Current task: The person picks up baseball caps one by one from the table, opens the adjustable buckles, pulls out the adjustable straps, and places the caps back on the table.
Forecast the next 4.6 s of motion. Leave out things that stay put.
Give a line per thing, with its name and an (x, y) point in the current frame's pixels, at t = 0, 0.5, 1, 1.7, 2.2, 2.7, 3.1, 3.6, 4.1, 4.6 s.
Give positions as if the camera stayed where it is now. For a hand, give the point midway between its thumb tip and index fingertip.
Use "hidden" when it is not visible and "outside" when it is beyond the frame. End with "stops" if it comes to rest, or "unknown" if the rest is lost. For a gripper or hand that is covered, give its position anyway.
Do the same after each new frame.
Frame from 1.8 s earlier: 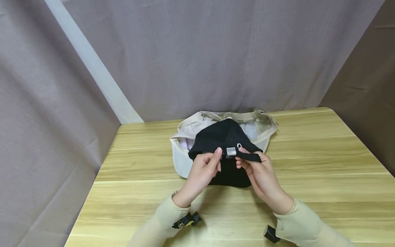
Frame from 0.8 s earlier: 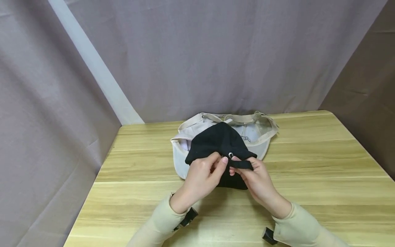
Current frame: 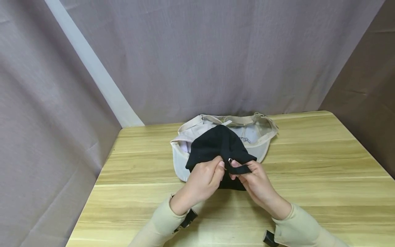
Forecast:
black baseball cap: (220, 152) (222, 153) (223, 154) (215, 156) (211, 159) (211, 158) (213, 157) (216, 159) (212, 158) (210, 158)
left hand: (228, 168) (228, 166) (224, 160) (229, 175) (226, 182) (227, 178) (227, 179) (233, 186) (226, 180) (228, 180)
right hand: (238, 166) (242, 166) (247, 160) (240, 170) (238, 171) (236, 169) (247, 174) (244, 155) (252, 148) (234, 171)

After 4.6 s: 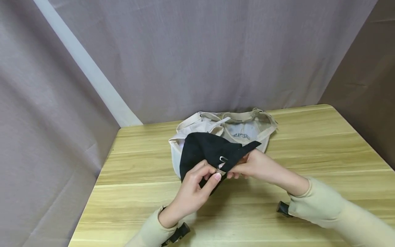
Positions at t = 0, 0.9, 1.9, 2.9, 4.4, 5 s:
black baseball cap: (208, 156) (207, 157) (202, 157) (202, 157) (217, 165) (238, 162)
left hand: (226, 178) (226, 179) (225, 174) (224, 172) (222, 193) (223, 191)
right hand: (233, 169) (228, 169) (226, 169) (231, 161) (236, 179) (237, 164)

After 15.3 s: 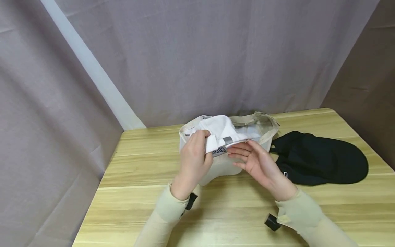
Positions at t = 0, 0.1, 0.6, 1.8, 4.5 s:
left hand: (214, 142) (216, 144) (218, 148) (223, 162) (219, 168)
right hand: (246, 142) (245, 141) (240, 146) (230, 153) (240, 160)

